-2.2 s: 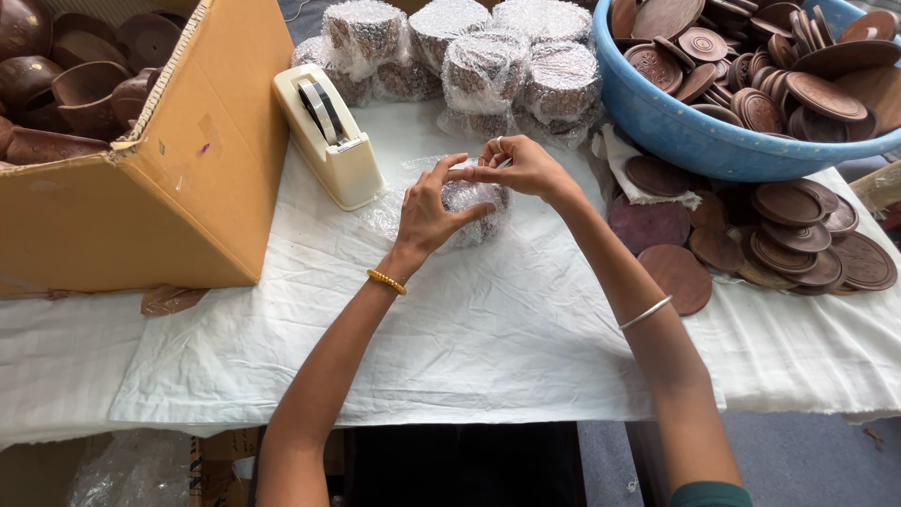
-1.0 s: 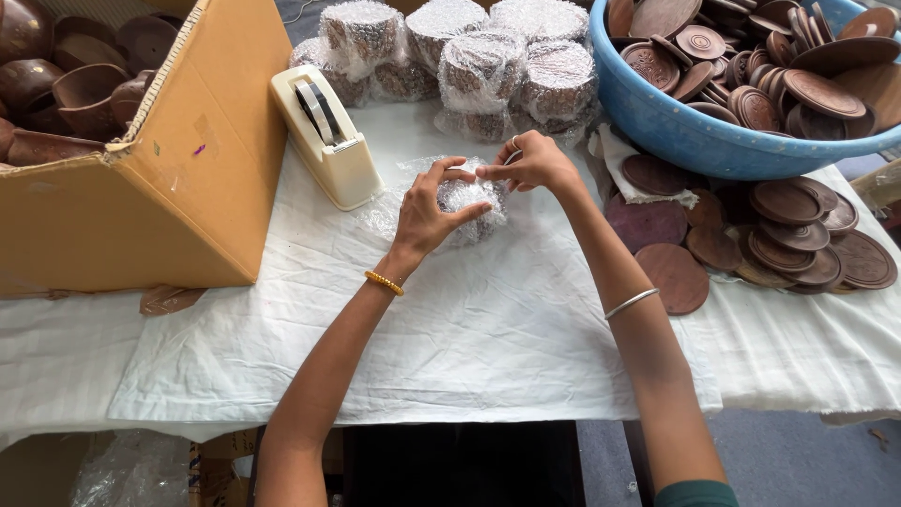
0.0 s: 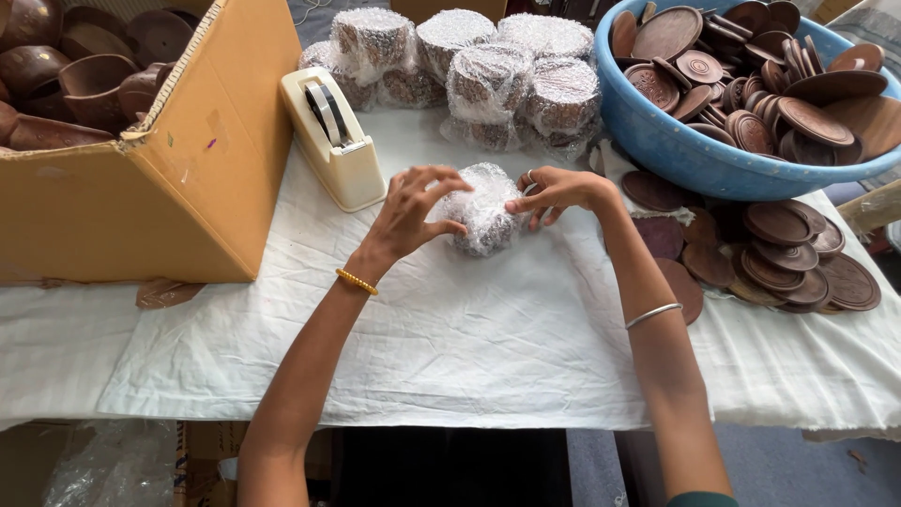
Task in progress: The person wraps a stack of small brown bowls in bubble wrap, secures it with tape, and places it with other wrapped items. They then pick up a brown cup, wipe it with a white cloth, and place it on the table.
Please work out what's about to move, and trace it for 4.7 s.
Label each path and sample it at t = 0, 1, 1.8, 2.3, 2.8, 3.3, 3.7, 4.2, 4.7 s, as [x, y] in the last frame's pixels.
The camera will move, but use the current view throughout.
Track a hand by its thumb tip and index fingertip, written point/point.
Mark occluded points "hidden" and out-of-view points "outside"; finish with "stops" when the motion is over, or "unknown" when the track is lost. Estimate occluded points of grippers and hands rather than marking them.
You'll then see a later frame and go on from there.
bubble-wrapped stack of brown bowls: [480, 211] [485, 214] [482, 219] [478, 222] [478, 231] stops
left hand: [467, 239]/[467, 183] [478, 258]/[491, 198] [468, 221]/[462, 176] [441, 198]/[416, 190] [435, 194]/[440, 195] [462, 215]/[451, 169] [459, 217]/[462, 176] [490, 250]/[459, 165] [492, 250]/[465, 168]
right hand: [507, 209]/[518, 209] [500, 170]/[507, 169] [483, 189]/[490, 174] [477, 196]/[486, 174] [471, 209]/[472, 205] [477, 208]/[468, 195] [475, 214]/[462, 186] [465, 212]/[476, 183] [495, 207]/[485, 200]

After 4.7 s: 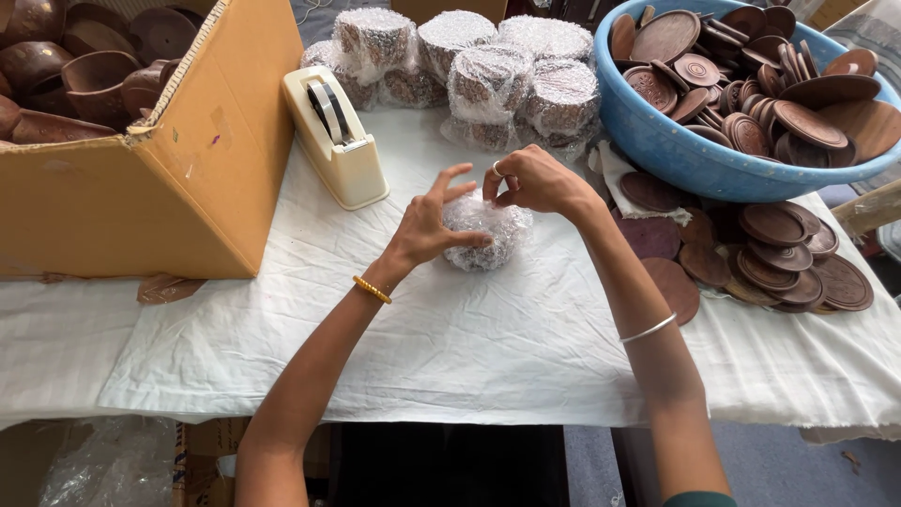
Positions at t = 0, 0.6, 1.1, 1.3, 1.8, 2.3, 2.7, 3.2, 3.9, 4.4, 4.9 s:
bubble-wrapped stack of brown bowls: [481, 231] [482, 227] [483, 213] [470, 204] [478, 194] [483, 195] [481, 193] [485, 191] [470, 194] stops
left hand: [492, 246]/[466, 163] [498, 260]/[494, 197] [494, 260]/[489, 194] [492, 244]/[483, 185] [488, 226]/[479, 182] [489, 220]/[480, 179] [487, 221]/[482, 178] [494, 230]/[483, 179] [495, 224]/[480, 178] [496, 223]/[483, 179] [494, 224]/[479, 186]
right hand: [495, 203]/[486, 196] [493, 206]/[499, 178] [510, 217]/[499, 181] [495, 201]/[487, 169] [351, 128]/[366, 133] [342, 104]/[356, 123] [376, 159]/[390, 175] [390, 172]/[406, 178] [470, 158]/[488, 178] [472, 147]/[479, 172] [462, 175]/[480, 175]

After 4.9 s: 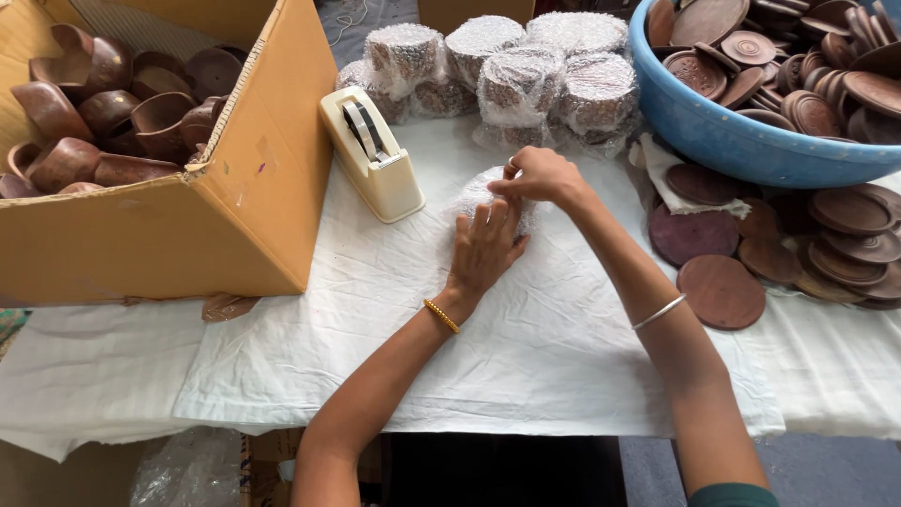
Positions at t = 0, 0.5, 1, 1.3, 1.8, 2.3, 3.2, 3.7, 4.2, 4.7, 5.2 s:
bubble-wrapped stack of brown bowls: [496, 206] [498, 201] [507, 208] [499, 204] [504, 199] [505, 198] [508, 200] [506, 200] [513, 201] stops
left hand: [524, 234]/[507, 197] [532, 233]/[512, 190] [520, 221]/[512, 198] [548, 239]/[516, 193] [544, 239]/[510, 189] [531, 236]/[497, 182] [534, 236]/[500, 185] [536, 241]/[501, 176] [524, 236]/[497, 189] [520, 244]/[513, 183] [511, 247]/[504, 185]
right hand: [490, 186]/[508, 185] [516, 147]/[504, 153] [512, 178]/[493, 159] [514, 185]/[493, 161] [534, 199]/[514, 176] [530, 199]/[528, 179] [546, 221]/[546, 213] [569, 211]/[545, 195] [436, 144]/[435, 132] [389, 124]/[400, 137] [409, 175]/[427, 185]

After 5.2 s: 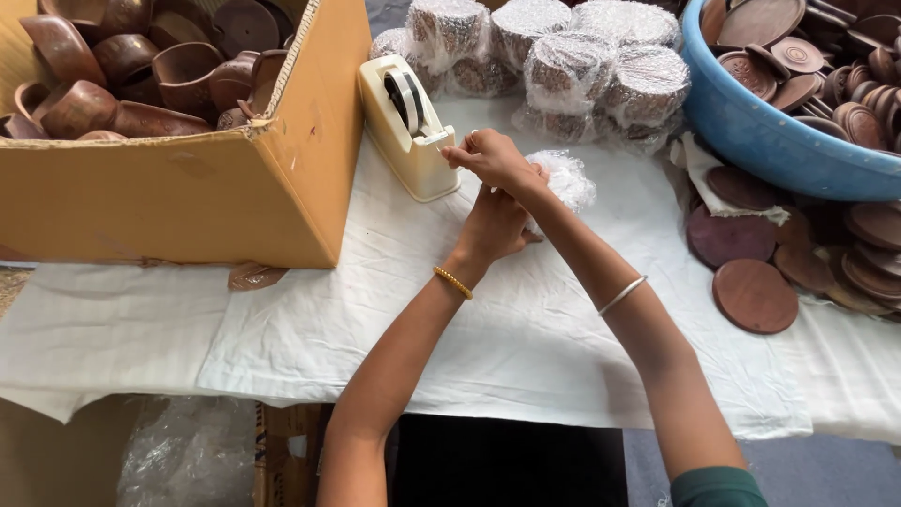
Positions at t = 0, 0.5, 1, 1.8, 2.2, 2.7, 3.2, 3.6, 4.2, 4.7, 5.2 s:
bubble-wrapped stack of brown bowls: [555, 187] [539, 199] [540, 181] [533, 179] [535, 179] [534, 180] [541, 177] [546, 178] [537, 188] [564, 207] [543, 121]
left hand: [540, 235]/[543, 171] [534, 235]/[540, 173] [543, 230]/[539, 166] [516, 207]/[522, 168] [518, 211]/[525, 170] [520, 217]/[527, 169] [557, 248]/[529, 167] [554, 228]/[523, 148] [528, 204]/[492, 164] [560, 227]/[533, 185] [527, 157]/[506, 94]
right hand: [443, 153]/[459, 165] [486, 133]/[496, 143] [547, 133]/[552, 153] [544, 164]/[563, 187] [554, 160]/[575, 182] [557, 185]/[599, 199] [566, 200]/[580, 196] [565, 210]/[581, 182] [566, 196]/[578, 173] [578, 186]/[587, 188] [576, 190]/[570, 175]

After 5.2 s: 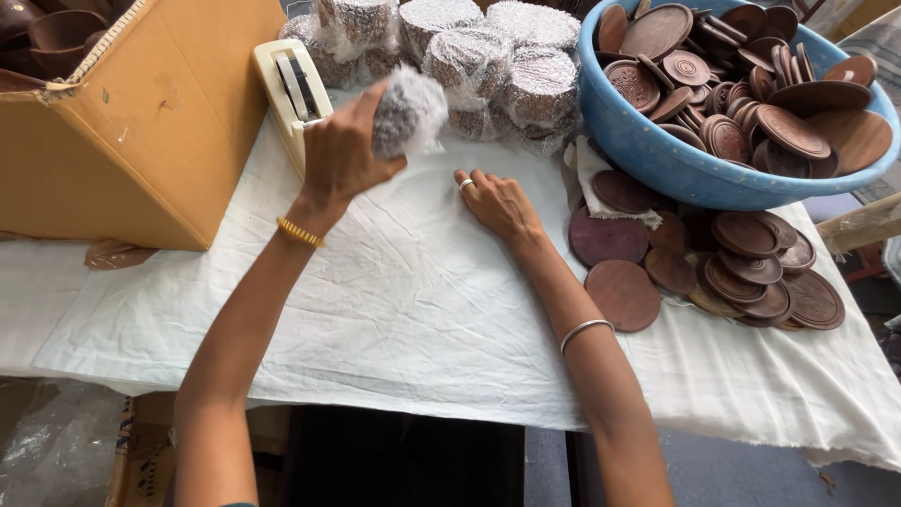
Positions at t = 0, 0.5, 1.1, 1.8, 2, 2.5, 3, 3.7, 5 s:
bubble-wrapped stack of brown bowls: [405, 114] [375, 101] [379, 89] [401, 114] stops
brown wooden cup with a side opening: hidden hidden hidden hidden hidden hidden hidden [31, 100] outside
left hand: [404, 150]/[381, 84] [390, 107]/[395, 76] [384, 134]/[414, 83] outside unknown
right hand: [466, 187]/[462, 172] [466, 190]/[459, 181] [471, 187]/[466, 178] [479, 191]/[477, 184] [481, 195]/[482, 191] [480, 213]/[483, 208] [516, 239]/[517, 235] [517, 237]/[519, 231] [489, 206]/[489, 201]

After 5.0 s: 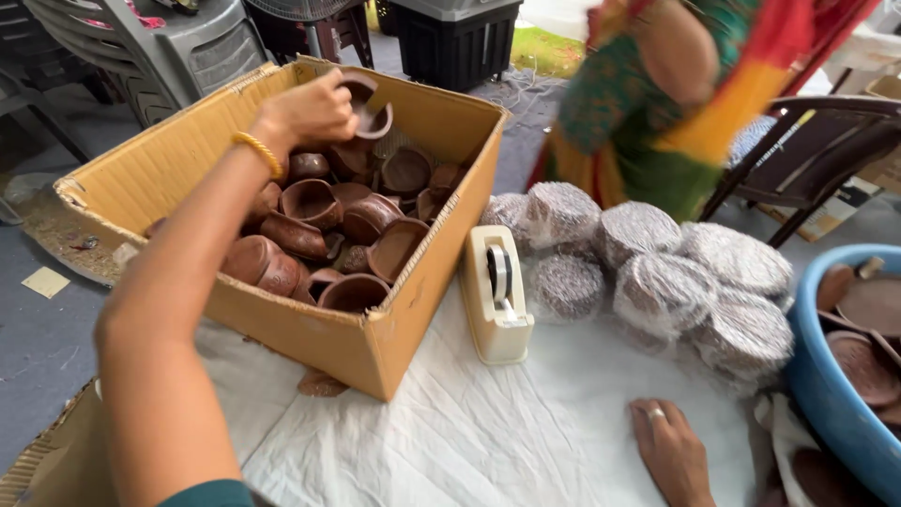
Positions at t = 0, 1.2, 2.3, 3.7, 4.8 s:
brown wooden cup with a side opening: [360, 104] [626, 403] [662, 418] hidden [646, 422]
small white cloth: hidden [759, 420] outside outside [719, 498]
left hand: [336, 116]/[323, 120] [612, 428]/[609, 407] [660, 443]/[655, 423] [678, 446]/[679, 414] [647, 438]/[653, 424]
right hand: [638, 414]/[638, 407] [752, 420]/[754, 405] outside [649, 480]/[684, 448] [726, 477]/[743, 477]

